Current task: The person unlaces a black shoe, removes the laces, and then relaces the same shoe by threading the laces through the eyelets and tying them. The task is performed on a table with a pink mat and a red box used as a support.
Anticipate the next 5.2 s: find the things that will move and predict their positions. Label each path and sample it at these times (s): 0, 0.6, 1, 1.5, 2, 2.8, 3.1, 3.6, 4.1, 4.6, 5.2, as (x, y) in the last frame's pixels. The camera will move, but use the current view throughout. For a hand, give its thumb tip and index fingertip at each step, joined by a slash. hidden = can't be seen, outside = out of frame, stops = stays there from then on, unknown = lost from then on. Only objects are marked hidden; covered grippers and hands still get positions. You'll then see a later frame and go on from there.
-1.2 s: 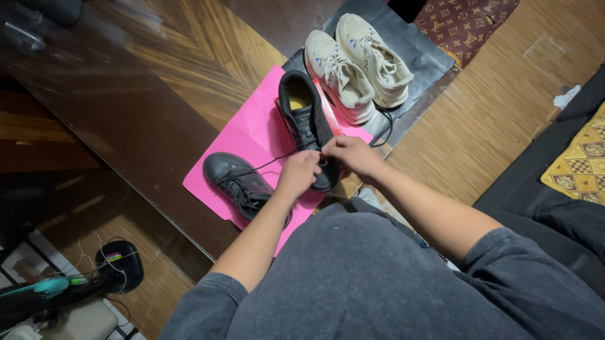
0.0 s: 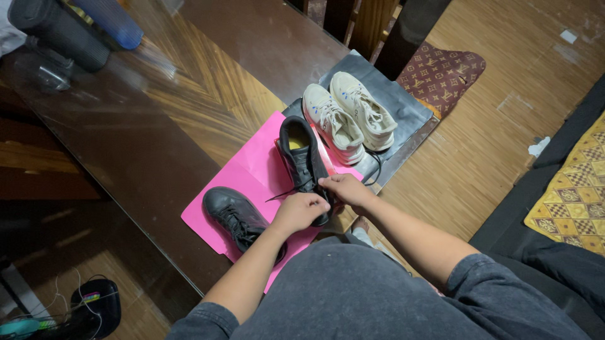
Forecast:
black shoe with yellow insole: (303, 167) (304, 169) (303, 168) (304, 170) (304, 170) (309, 180) (307, 182) (311, 169) (314, 164) (312, 157) (312, 157)
black shoelace: (307, 186) (319, 194) (318, 197) (319, 197) (324, 213) (316, 202) (315, 199) (367, 202) (376, 210) (425, 186) (457, 126)
left hand: (327, 208)/(325, 207) (317, 190)/(318, 196) (326, 211)/(325, 210) (316, 193)/(319, 206) (320, 198)/(322, 200) (316, 173)/(309, 164) (313, 170)/(306, 169) (308, 156)/(301, 156) (316, 156)/(316, 148) (328, 228)/(328, 225) (292, 188)/(290, 176)
right hand: (322, 182)/(323, 192) (322, 210)/(320, 215) (324, 182)/(327, 199) (325, 195)/(325, 201) (327, 189)/(326, 203) (320, 187)/(321, 192) (325, 188)/(327, 193) (380, 171)/(378, 173) (395, 174)/(392, 175) (523, 131)/(505, 138) (533, 99)/(527, 104)

